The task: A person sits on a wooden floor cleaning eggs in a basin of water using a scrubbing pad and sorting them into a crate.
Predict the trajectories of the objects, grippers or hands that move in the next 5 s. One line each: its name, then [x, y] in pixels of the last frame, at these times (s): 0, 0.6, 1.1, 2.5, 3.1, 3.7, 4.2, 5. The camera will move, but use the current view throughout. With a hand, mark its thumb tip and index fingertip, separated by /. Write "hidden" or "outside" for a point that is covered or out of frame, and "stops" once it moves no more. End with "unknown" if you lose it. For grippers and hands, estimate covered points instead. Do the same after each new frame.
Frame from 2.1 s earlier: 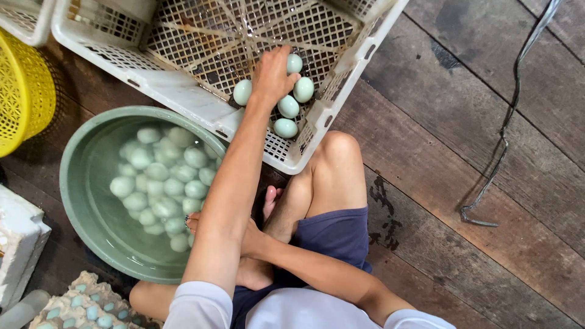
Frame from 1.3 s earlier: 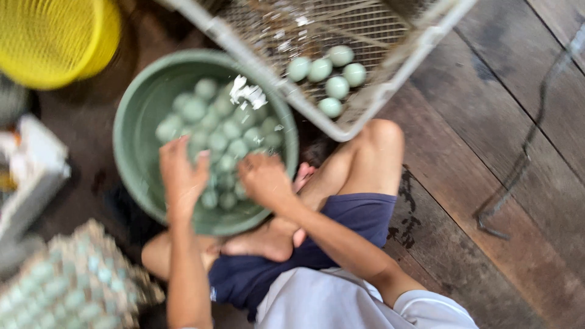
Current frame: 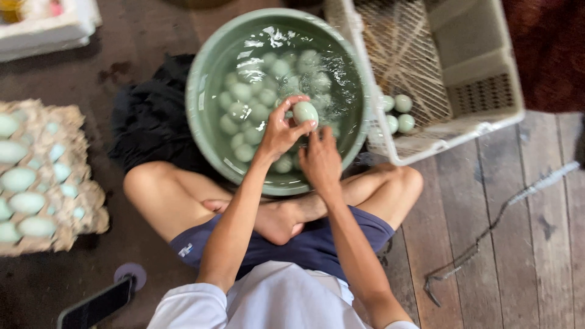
pale green duck egg: [305, 114] [289, 118] [278, 121] [280, 131] [276, 121] stops
steel wool scrubbing pad: hidden [275, 123] [262, 128] [277, 113] [311, 126] [276, 104] [277, 107] [262, 112]
left hand: [315, 121]/[306, 96] [274, 110]/[286, 110] [259, 121]/[277, 114] [275, 116]/[281, 116] [262, 102]/[279, 106] [276, 102]/[287, 106] [273, 109]/[283, 110] [282, 124]/[278, 113]
right hand: [302, 148]/[311, 134] [280, 115]/[280, 107] [276, 113]/[273, 109] [286, 111]/[279, 105] [303, 115]/[307, 108] [285, 104]/[280, 93] [287, 110]/[285, 95] [270, 131]/[262, 114]

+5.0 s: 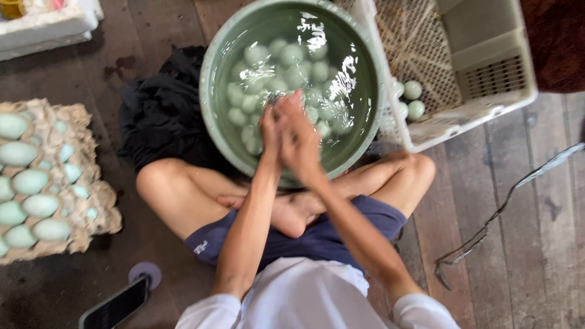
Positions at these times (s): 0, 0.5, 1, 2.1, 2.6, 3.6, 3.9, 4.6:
steel wool scrubbing pad: [277, 101] [272, 111] [321, 82] [271, 107] [272, 109] [277, 101] [331, 73] [270, 108]
left hand: [291, 114]/[287, 103] [278, 105]/[282, 104] [275, 97]/[286, 101] [276, 99]/[285, 100] [273, 95]/[291, 96] [279, 103]/[287, 102] [277, 94]/[292, 100] [268, 107]/[283, 95]
right hand: [285, 120]/[277, 104] [275, 127]/[267, 115] [329, 78]/[323, 80] [283, 121]/[274, 106] [285, 116]/[277, 109] [289, 104]/[283, 94] [335, 77]/[335, 67] [293, 85]/[286, 76]

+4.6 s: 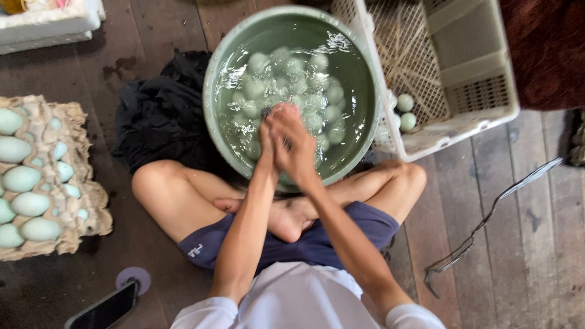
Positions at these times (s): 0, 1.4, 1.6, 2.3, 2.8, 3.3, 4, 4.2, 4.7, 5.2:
steel wool scrubbing pad: [271, 113] [276, 114] [273, 117] [293, 100] [337, 83] [289, 114] [282, 108] [272, 118] [278, 117] [281, 114]
left hand: [267, 112]/[282, 102] [282, 112]/[295, 110] [282, 95]/[293, 95] [286, 107]/[291, 105] [277, 95]/[294, 105] [287, 106]/[296, 109] [281, 108]/[292, 107] [288, 104]/[293, 109] [281, 107]/[291, 108] [279, 112]/[288, 110]
right hand: [294, 92]/[288, 83] [296, 93]/[288, 89] [269, 136]/[264, 126] [302, 93]/[294, 88] [348, 81]/[342, 76] [286, 124]/[291, 106] [290, 108]/[283, 101] [283, 134]/[276, 132] [280, 124]/[275, 118] [292, 122]/[286, 110]

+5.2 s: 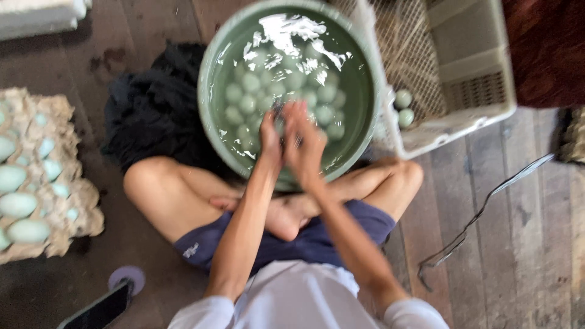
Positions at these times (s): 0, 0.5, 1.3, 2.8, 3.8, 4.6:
pale green duck egg: hidden [285, 122] [293, 117] hidden [287, 122] [298, 118]
steel wool scrubbing pad: [280, 111] [287, 106] [324, 106] [281, 110] [287, 103] [336, 98]
left hand: [277, 108]/[286, 106] [283, 101]/[294, 104] [286, 98]/[296, 102] [277, 96]/[291, 99] [280, 99]/[287, 101] [299, 105]/[305, 106]
right hand: [291, 121]/[286, 108] [293, 110]/[286, 102] [319, 106]/[325, 93] [295, 114]/[288, 103] [295, 103]/[287, 96] [330, 100]/[340, 88]

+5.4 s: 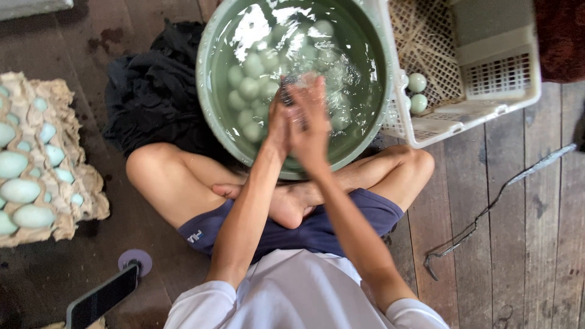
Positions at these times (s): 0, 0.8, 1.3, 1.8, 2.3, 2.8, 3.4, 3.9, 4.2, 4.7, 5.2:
pale green duck egg: hidden [287, 102] [288, 97] [293, 97] [293, 103] [296, 102] [413, 61] [433, 99] [425, 104] [432, 100] [432, 100]
steel wool scrubbing pad: [289, 90] [293, 81] [334, 86] [317, 72] [296, 83] [315, 93] [327, 107] [296, 109] [292, 109] [306, 117] [320, 125]
left hand: [296, 91]/[290, 83] [278, 80]/[286, 83] [277, 78]/[285, 84] [290, 82]/[288, 83] [284, 89]/[291, 88] [283, 85]/[294, 87] [414, 80]/[418, 49] [425, 110]/[428, 93] [418, 117]/[422, 96] [366, 53]/[365, 34] [281, 110]/[260, 78]
right hand: [287, 107]/[289, 86] [304, 81]/[299, 69] [334, 80]/[341, 67] [323, 74]/[318, 49] [305, 95]/[300, 82] [321, 87]/[317, 77] [328, 121]/[327, 107] [332, 130]/[336, 113] [323, 127]/[328, 110] [312, 129]/[310, 127] [315, 124]/[317, 117]

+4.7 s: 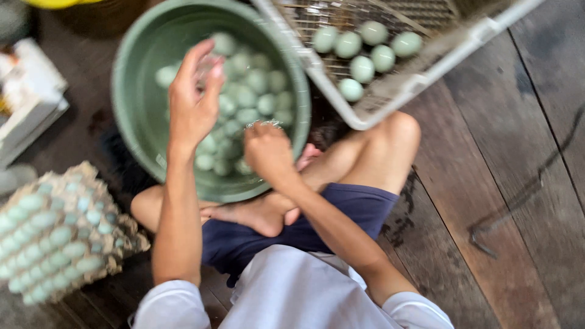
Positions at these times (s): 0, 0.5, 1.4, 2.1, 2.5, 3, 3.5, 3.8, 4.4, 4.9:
pale green duck egg: hidden hidden [207, 115] [237, 112] [236, 112] [235, 113] [222, 127] [228, 127] [227, 128] [219, 116]
steel wool scrubbing pad: [237, 135] [255, 136] [259, 96] [188, 114] [186, 125] [195, 110] [188, 114] [186, 118] [216, 110] [269, 87]
left hand: [218, 68]/[213, 45] [218, 134]/[189, 112] [197, 109]/[207, 101] [217, 94]/[235, 85] [205, 101]/[216, 97] [211, 101]/[225, 88] [210, 116]/[216, 120] [219, 119]/[225, 117] [212, 112]/[230, 110] [206, 108]/[215, 102]
right hand: [253, 142]/[251, 139] [248, 138]/[250, 128] [255, 105]/[257, 85] [196, 113]/[187, 108] [198, 136]/[189, 127] [204, 104]/[195, 91] [196, 114]/[187, 107] [193, 116]/[187, 115] [216, 102]/[215, 97] [254, 94]/[269, 70]

